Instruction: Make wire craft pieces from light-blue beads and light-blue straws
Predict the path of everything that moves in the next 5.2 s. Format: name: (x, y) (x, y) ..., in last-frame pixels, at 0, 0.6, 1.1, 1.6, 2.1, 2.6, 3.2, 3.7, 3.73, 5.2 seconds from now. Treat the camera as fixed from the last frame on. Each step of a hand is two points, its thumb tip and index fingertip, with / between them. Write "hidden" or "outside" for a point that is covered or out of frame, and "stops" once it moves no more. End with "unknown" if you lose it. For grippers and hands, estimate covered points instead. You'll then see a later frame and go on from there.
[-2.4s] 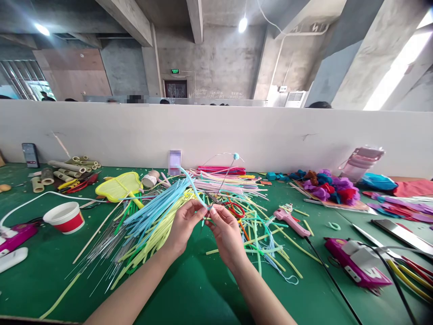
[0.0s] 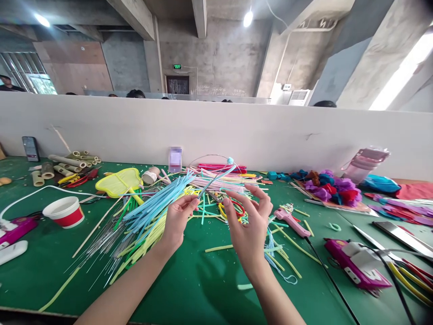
wire hoop with light-blue bead: (213, 180) (212, 185) (210, 185) (207, 174) (195, 171) (205, 169) (214, 172) (217, 172) (219, 172) (208, 175)
light-blue pipe cleaner straw: (219, 178) (208, 190) (206, 192) (196, 198) (195, 200) (200, 198) (202, 196) (205, 199) (205, 199) (204, 205)
right hand: (228, 199)/(227, 193) (217, 195)/(216, 199) (217, 194)/(212, 195) (203, 209)/(202, 216) (203, 209)/(199, 214) (203, 205)/(203, 201) (204, 201)/(203, 200) (204, 205)/(207, 207) (205, 205)/(207, 208) (203, 209)/(202, 201)

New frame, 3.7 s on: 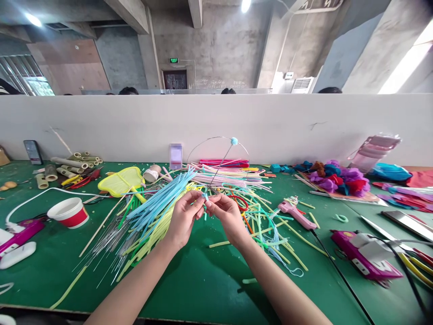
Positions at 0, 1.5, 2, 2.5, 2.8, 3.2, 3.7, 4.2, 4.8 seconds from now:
wire hoop with light-blue bead: (219, 168) (209, 171) (221, 170) (226, 177) (222, 178) (221, 178) (223, 178) (219, 176) (219, 175)
light-blue pipe cleaner straw: (206, 196) (205, 202) (211, 199) (210, 200) (209, 200) (209, 199) (211, 201) (222, 193) (230, 190)
left hand: (207, 198)/(204, 197) (204, 202)/(204, 200) (213, 206)/(211, 204) (208, 204)/(211, 204) (210, 204)/(209, 203) (211, 202)/(208, 201) (213, 203)/(209, 204) stops
right hand: (206, 202)/(209, 205) (205, 206)/(203, 198) (211, 201)/(210, 199) (213, 199)/(211, 200) (214, 201)/(210, 202) (214, 198)/(212, 199) (216, 199)/(212, 201) (225, 191)/(222, 188) (215, 196)/(219, 203)

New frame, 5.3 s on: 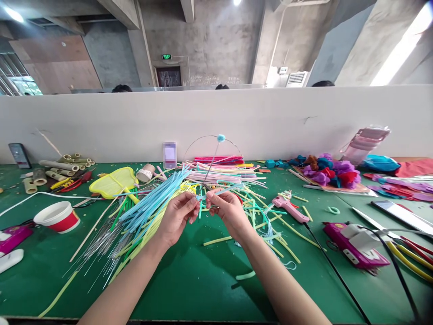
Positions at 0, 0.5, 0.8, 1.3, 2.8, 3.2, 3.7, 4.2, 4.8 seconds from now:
wire hoop with light-blue bead: (210, 167) (213, 170) (205, 170) (201, 167) (175, 182) (174, 184) (172, 196) (185, 195) (191, 207)
light-blue pipe cleaner straw: (216, 193) (218, 198) (218, 198) (218, 197) (223, 201) (217, 206) (216, 217) (219, 226) (214, 209)
left hand: (200, 198)/(196, 202) (199, 202)/(196, 207) (199, 207)/(200, 215) (199, 197)/(195, 199) (198, 203)/(195, 211) (188, 211)/(187, 222) (184, 219)/(187, 241) unknown
right hand: (206, 195)/(208, 199) (201, 203)/(206, 205) (198, 206)/(197, 206) (202, 196)/(202, 197) (201, 205)/(202, 208) (194, 215)/(198, 213) (188, 222)/(181, 217) (190, 220)/(179, 220) (197, 208)/(192, 210)

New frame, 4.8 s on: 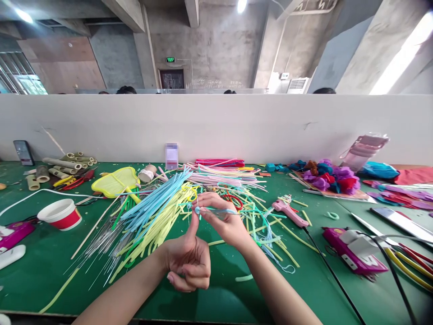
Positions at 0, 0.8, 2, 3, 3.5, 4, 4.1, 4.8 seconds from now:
wire hoop with light-blue bead: (194, 208) (211, 209) (204, 218) (200, 214) (203, 218) (191, 254) (194, 253) (205, 264)
light-blue pipe cleaner straw: (216, 210) (224, 207) (193, 215) (183, 189) (188, 191) (195, 212) (196, 211) (203, 215)
red and yellow scissors: (232, 201) (232, 201) (232, 201) (233, 212) (235, 191) (232, 207) (232, 211) (228, 217)
left hand: (200, 212)/(181, 265) (202, 201)/(201, 202) (197, 197)/(194, 204) (187, 193)/(187, 199) (188, 194)/(190, 201) (201, 207)/(197, 217) (201, 208)/(197, 218) (203, 209)/(200, 222)
right hand: (199, 209)/(195, 210) (204, 200)/(201, 203) (200, 214)/(193, 210) (228, 203)/(225, 193) (241, 192)/(226, 185) (233, 212)/(230, 198) (233, 217)/(232, 203) (234, 220)/(223, 209)

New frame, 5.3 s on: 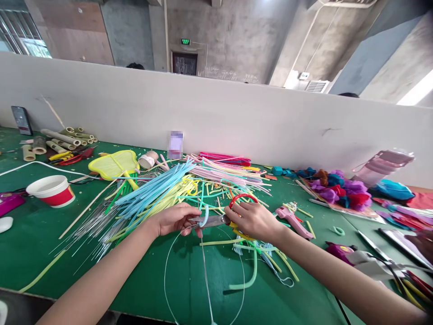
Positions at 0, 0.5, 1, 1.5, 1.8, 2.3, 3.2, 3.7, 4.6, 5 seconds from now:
wire hoop with light-blue bead: (205, 273) (197, 278) (184, 280) (200, 270) (201, 245) (200, 179) (203, 195) (207, 187) (198, 198) (196, 203)
light-blue pipe cleaner straw: (206, 215) (209, 216) (197, 202) hidden hidden hidden hidden hidden hidden hidden
red and yellow scissors: (232, 220) (229, 226) (224, 229) (241, 213) (247, 220) stops
left hand: (203, 212)/(201, 225) (204, 215)/(201, 229) (204, 219)/(199, 234) (206, 211)/(202, 228) (210, 198)/(205, 213) (215, 162)/(210, 162) (213, 175)/(213, 167) (217, 162)/(210, 162) (216, 169)/(212, 172) (217, 174)/(213, 179)
right hand: (232, 214)/(227, 213) (224, 221)/(227, 222) (223, 225)/(228, 227) (240, 205)/(244, 203) (224, 201)/(225, 208) (220, 155)/(214, 164) (220, 170)/(215, 174) (222, 158)/(214, 166) (220, 169)/(215, 173) (215, 177)/(219, 178)

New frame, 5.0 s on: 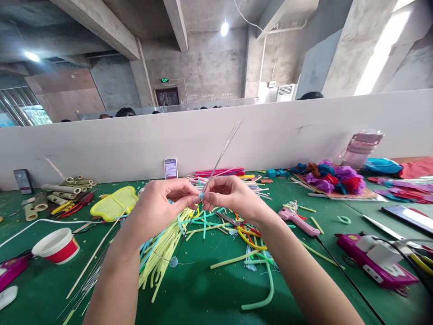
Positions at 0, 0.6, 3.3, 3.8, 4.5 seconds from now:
wire hoop with light-blue bead: (189, 227) (185, 224) (199, 162) (187, 160) (206, 196)
left hand: (202, 196)/(201, 202) (198, 198)/(196, 201) (152, 192)/(179, 194) (165, 160)/(177, 161) (185, 169)/(193, 172)
right hand: (200, 201)/(205, 200) (196, 199)/(200, 203) (223, 170)/(223, 171) (206, 191)/(187, 191) (220, 164)/(216, 177)

